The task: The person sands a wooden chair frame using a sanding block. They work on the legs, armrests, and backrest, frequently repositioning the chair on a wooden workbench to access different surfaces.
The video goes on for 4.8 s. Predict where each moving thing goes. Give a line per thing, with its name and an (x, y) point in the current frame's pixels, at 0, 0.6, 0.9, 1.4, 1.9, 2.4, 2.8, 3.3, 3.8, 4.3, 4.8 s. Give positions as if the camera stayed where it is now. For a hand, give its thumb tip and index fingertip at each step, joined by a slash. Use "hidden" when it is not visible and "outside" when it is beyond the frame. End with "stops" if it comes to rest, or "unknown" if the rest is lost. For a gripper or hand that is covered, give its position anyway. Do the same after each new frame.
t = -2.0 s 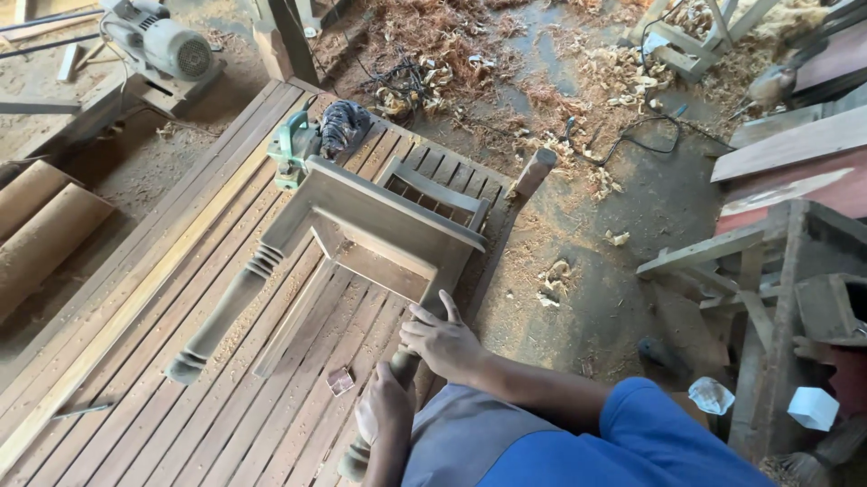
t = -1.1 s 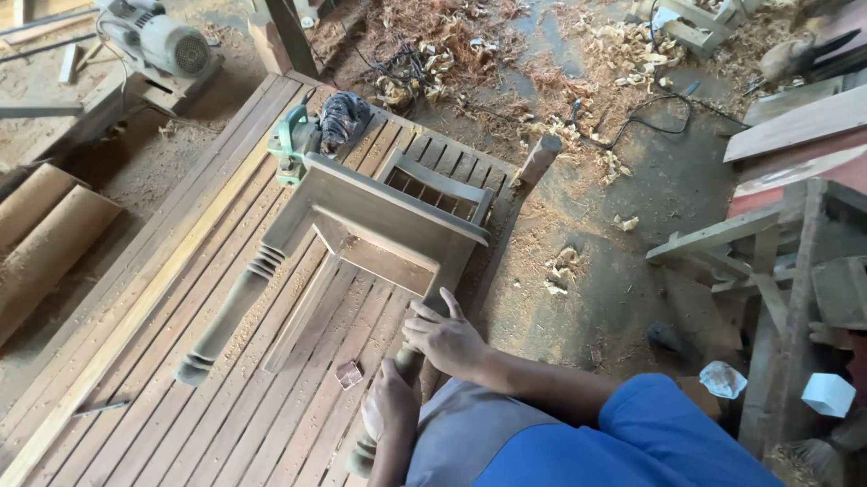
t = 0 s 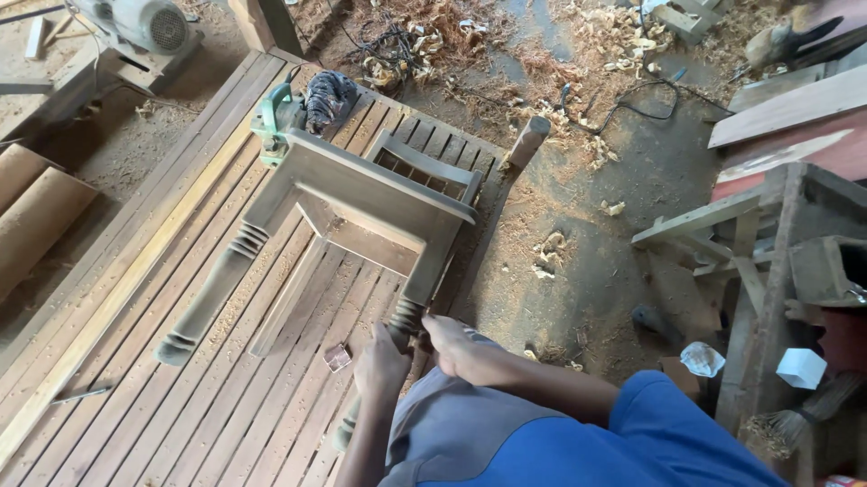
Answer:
small folded sanding pad: hidden (464, 267) (434, 315) hidden hidden hidden hidden hidden hidden hidden hidden
left hand: (409, 352)/(385, 337) (429, 314)/(400, 313) (432, 322)/(416, 321) (435, 310)/(418, 318) (378, 376)/(373, 377) (371, 378)/(370, 378) (381, 376)/(342, 375) (291, 451)/(305, 409) (295, 434)/(317, 404) (294, 424)/(322, 399) (296, 420)/(324, 399)
right hand: (420, 314)/(417, 321) (478, 263)/(461, 254) (435, 303)/(419, 303) (413, 275)/(406, 276) (411, 303)/(419, 305) (391, 318)/(402, 321) (395, 326)/(387, 326) (373, 374)/(368, 375) (361, 413)/(361, 418) (364, 403)/(367, 407) (371, 387)/(370, 392)

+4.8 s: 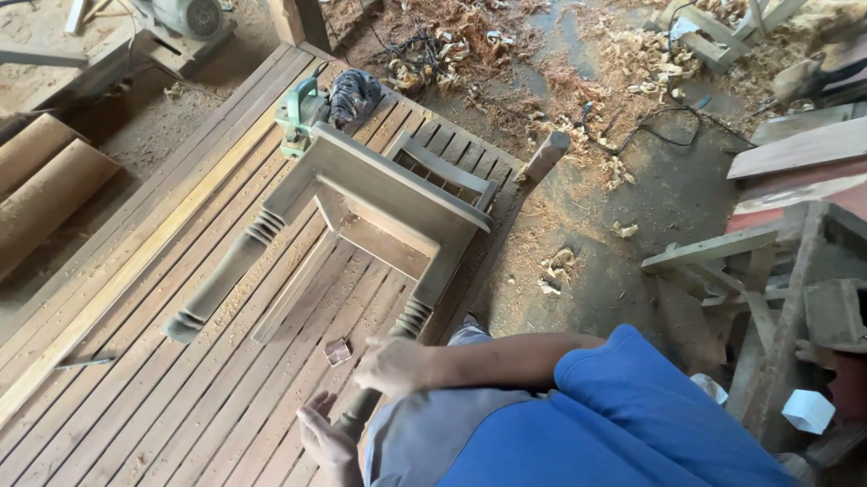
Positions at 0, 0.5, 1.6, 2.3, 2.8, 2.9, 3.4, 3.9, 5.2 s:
right hand: (374, 387)/(373, 391) (376, 386)/(379, 385) (380, 384)/(369, 389) (370, 402)/(355, 405) (370, 404)/(366, 409) (383, 376)/(387, 381) (383, 373)/(392, 378) (383, 351)/(373, 360) (372, 375)/(376, 375)

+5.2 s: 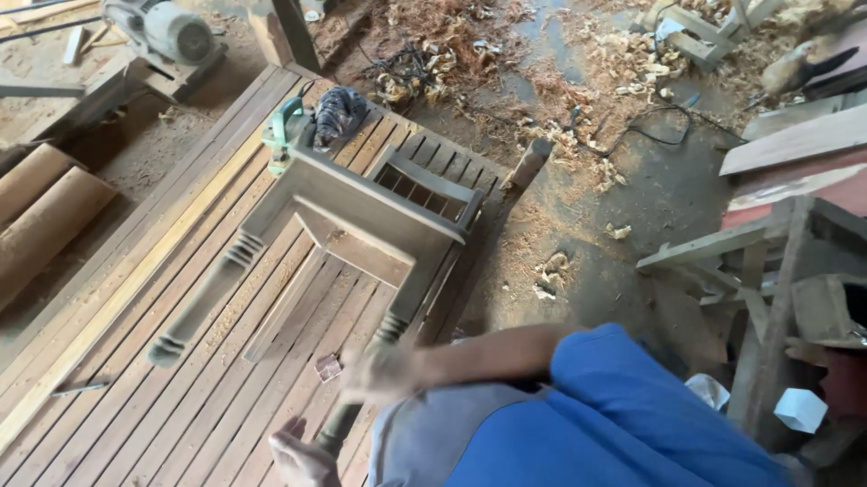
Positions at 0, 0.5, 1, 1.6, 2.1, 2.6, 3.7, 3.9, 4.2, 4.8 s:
small wooden chair: (359, 221) (362, 218) (353, 230) (344, 236) (341, 241) (345, 237) (354, 239) (353, 240) (355, 233) (363, 214)
left hand: (268, 438)/(296, 419) (312, 426)/(299, 424) (352, 460)/(329, 471) (312, 475)/(327, 459) (292, 460)/(317, 453) outside/(312, 483) (306, 481)/(310, 473) (311, 480)/(306, 473) (350, 439)/(303, 422) (416, 342)/(384, 335)
right hand: (347, 394)/(351, 394) (348, 388)/(357, 390) (344, 395)/(338, 397) (330, 448)/(311, 448) (325, 462)/(308, 459) (343, 453)/(330, 460) (378, 369)/(369, 368) (341, 433)/(325, 435) (392, 350)/(377, 347) (388, 302)/(379, 300)

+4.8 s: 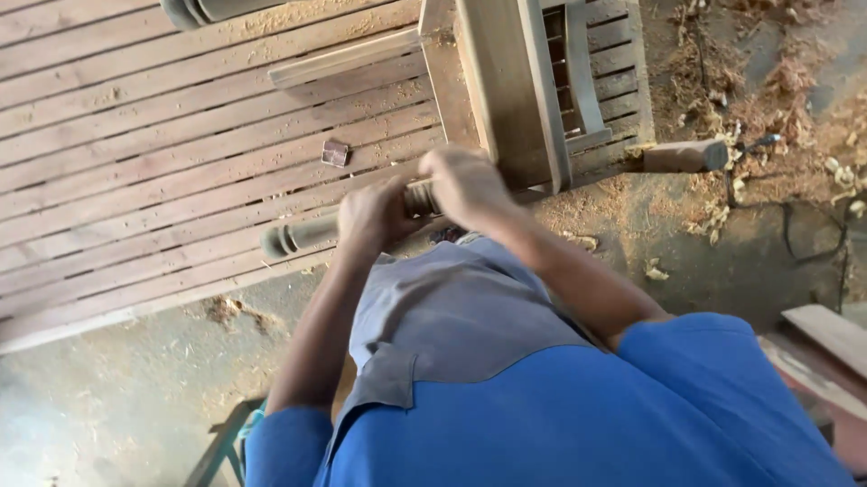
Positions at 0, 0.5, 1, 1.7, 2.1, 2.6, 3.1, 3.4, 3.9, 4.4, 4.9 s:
small wooden chair: (494, 61) (492, 73) (472, 59) (478, 61) (485, 60) (491, 54) (481, 55) (483, 53) (486, 61) stops
left hand: (421, 231)/(401, 197) (331, 220)/(329, 218) (329, 221)/(329, 216) (336, 216)/(331, 214) (337, 217)/(332, 216) (347, 228)/(335, 213) (420, 229)/(413, 212) (429, 229)/(423, 223) (393, 233)/(374, 219) (391, 237)/(373, 213) (392, 242)/(381, 218)
right hand: (432, 175)/(426, 165) (421, 170)/(412, 148) (418, 178)/(398, 163) (417, 174)/(406, 158) (422, 174)/(410, 157) (423, 143)/(411, 140) (448, 158)/(451, 155) (438, 170)/(463, 162) (391, 200)/(397, 187) (395, 192)/(397, 190) (401, 179)/(398, 193)

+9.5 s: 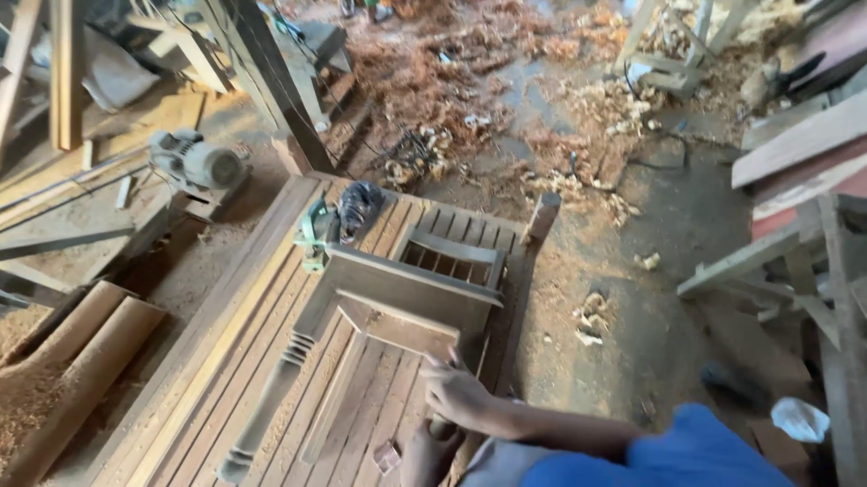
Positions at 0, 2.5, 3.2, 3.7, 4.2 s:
small wooden chair: (402, 300) (414, 282) (405, 299) stops
right hand: (429, 395)/(430, 398) (450, 294)/(434, 270) (453, 292)/(437, 276) (455, 292)/(438, 276) (458, 295)/(446, 283)

